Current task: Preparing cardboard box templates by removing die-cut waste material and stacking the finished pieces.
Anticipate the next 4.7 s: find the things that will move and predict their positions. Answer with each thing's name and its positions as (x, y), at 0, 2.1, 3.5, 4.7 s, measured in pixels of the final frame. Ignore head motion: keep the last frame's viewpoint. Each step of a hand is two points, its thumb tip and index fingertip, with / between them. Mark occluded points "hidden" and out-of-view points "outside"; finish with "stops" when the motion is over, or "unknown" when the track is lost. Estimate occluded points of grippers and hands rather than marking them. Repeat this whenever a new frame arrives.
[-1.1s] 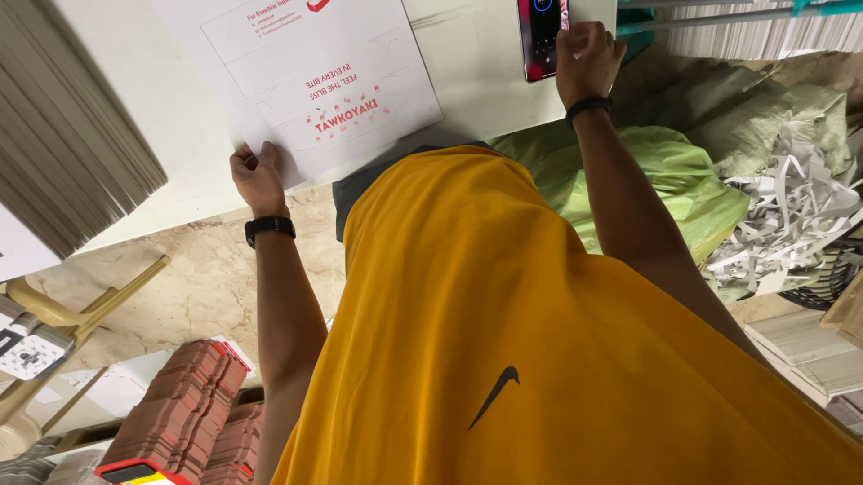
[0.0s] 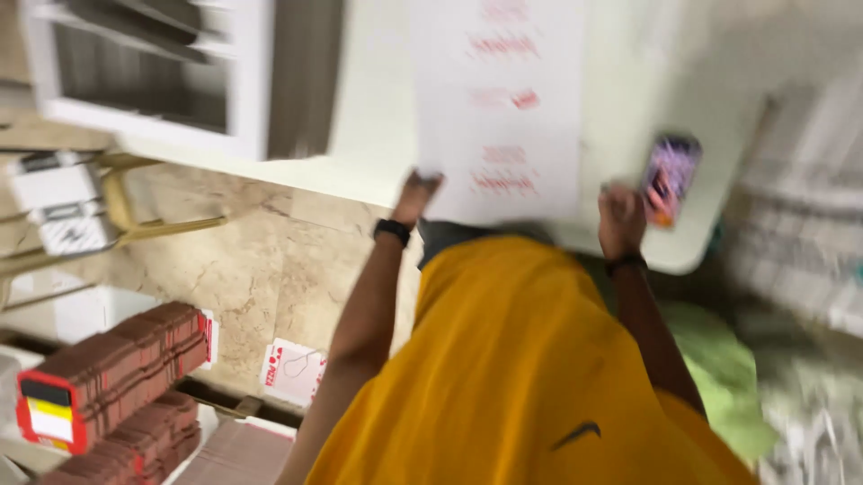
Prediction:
stack of white printed Tawkoyaki cardboard sheets: (500, 74) (467, 102) (467, 102) (484, 129)
left hand: (450, 171)/(437, 166) (368, 190)/(364, 170) (368, 193)/(372, 167) (417, 190)/(425, 185)
right hand: (605, 194)/(613, 193) (502, 233)/(525, 187) (493, 232)/(512, 185) unknown

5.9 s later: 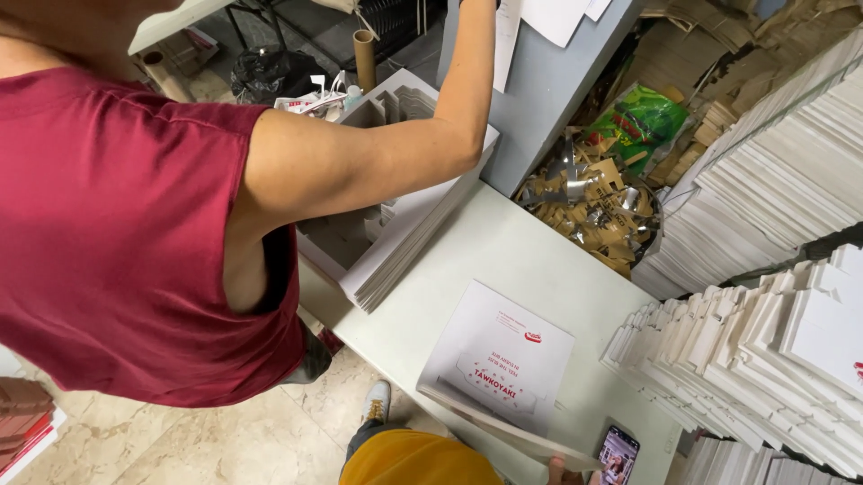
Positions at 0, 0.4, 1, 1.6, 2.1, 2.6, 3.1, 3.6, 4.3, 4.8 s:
stack of white printed Tawkoyaki cardboard sheets: hidden hidden (493, 385) (498, 372) (510, 369) (516, 352) (517, 350) (513, 349) (507, 363) (502, 372)
left hand: (332, 477)/(330, 467) outside/(330, 465) (333, 465)/(332, 436) (432, 394)/(437, 352) (451, 382)/(452, 371) (460, 357)/(455, 353) (460, 356)/(452, 355) (459, 346)/(447, 351) (453, 334)/(432, 340) (453, 340)/(435, 338)

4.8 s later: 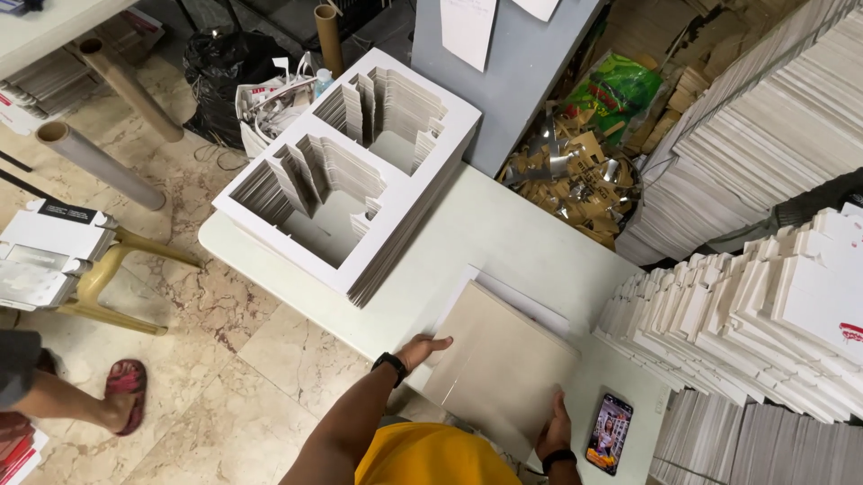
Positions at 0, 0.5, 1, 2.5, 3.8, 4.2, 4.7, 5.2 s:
stack of white printed Tawkoyaki cardboard sheets: (502, 364) (503, 369) (500, 369) (492, 372) (508, 340) stops
left hand: (453, 339)/(433, 336) (463, 336)/(444, 334) (460, 334)/(435, 334) (421, 363)/(429, 372) (418, 376)/(413, 365) (407, 392)/(416, 361) (409, 386)/(412, 367) (408, 387)/(414, 359)
right hand: (562, 390)/(553, 384) (560, 392)/(545, 390) (557, 393)/(537, 393) (549, 446)/(545, 443) (524, 440)/(532, 441) (494, 452)/(533, 436) (495, 447)/(532, 438) (501, 455)/(532, 436)

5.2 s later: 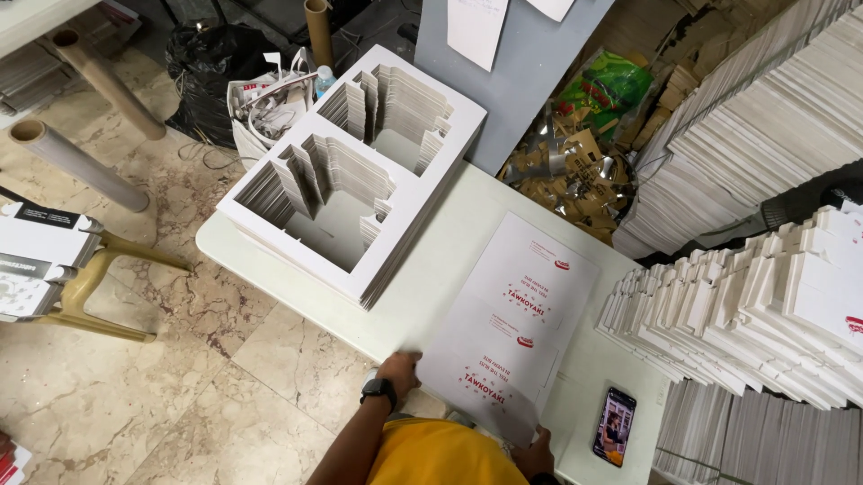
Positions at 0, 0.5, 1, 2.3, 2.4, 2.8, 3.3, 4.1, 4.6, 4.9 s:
stack of white printed Tawkoyaki cardboard sheets: (511, 329) (509, 331) (509, 326) outside (510, 322) (514, 321) (507, 322) (498, 336) stops
left hand: (416, 385)/(420, 356) (415, 386)/(417, 363) (419, 394)/(418, 348) (412, 376)/(419, 357) (413, 377)/(421, 353) (412, 378)/(420, 348) (428, 362)/(412, 357) (430, 378)/(407, 370) (439, 352)/(429, 337) (461, 333)/(440, 330)
right hand: (510, 448)/(538, 428) (525, 440)/(537, 430) (521, 437)/(533, 430) (529, 439)/(534, 431) (529, 439)/(534, 432) (527, 439)/(540, 428) (516, 450)/(525, 441) (437, 385)/(439, 396) (454, 364)/(448, 383) (453, 339)/(449, 362)

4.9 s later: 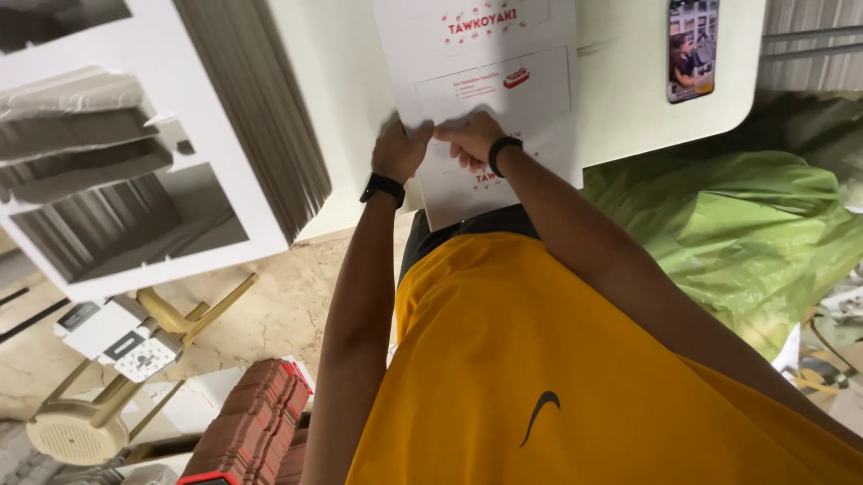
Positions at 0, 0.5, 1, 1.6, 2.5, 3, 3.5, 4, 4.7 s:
stack of white printed Tawkoyaki cardboard sheets: (481, 67) (483, 62) (475, 63) (474, 31) (456, 41) (471, 35) (468, 65) stops
left hand: (438, 113)/(416, 120) (446, 125)/(430, 141) (433, 136)/(411, 151) (438, 175)/(424, 182) (431, 169)/(431, 180) (466, 169)/(462, 180) (468, 173)/(467, 191) (414, 181)/(414, 194) (456, 177)/(448, 187)
right hand: (434, 132)/(451, 156) (449, 144)/(458, 148) (429, 129)/(445, 139) (429, 109)/(452, 118) (464, 176)/(450, 93) (470, 186)/(445, 101) (471, 177)/(453, 99) (479, 176)/(450, 102) (469, 185)/(467, 120)

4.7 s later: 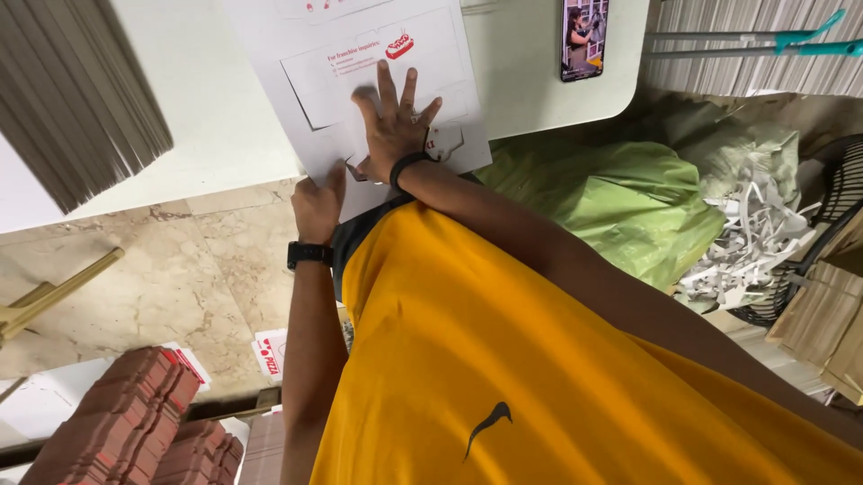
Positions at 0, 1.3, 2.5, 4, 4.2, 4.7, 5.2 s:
stack of white printed Tawkoyaki cardboard sheets: (357, 40) (363, 36) (359, 34) (353, 27) (359, 40) (370, 68) (366, 65)
left hand: (341, 165)/(336, 173) (331, 150)/(308, 156) (330, 153)/(300, 158) (313, 147)/(299, 149) (310, 154)/(296, 152) (314, 150)/(305, 156) (309, 158)/(303, 152)
right hand: (361, 173)/(356, 98) (563, 67)/(584, 55) (472, 119)/(477, 117) (401, 96)/(414, 111) (347, 138)/(367, 154) (323, 145)/(352, 160) (321, 141)/(343, 152)

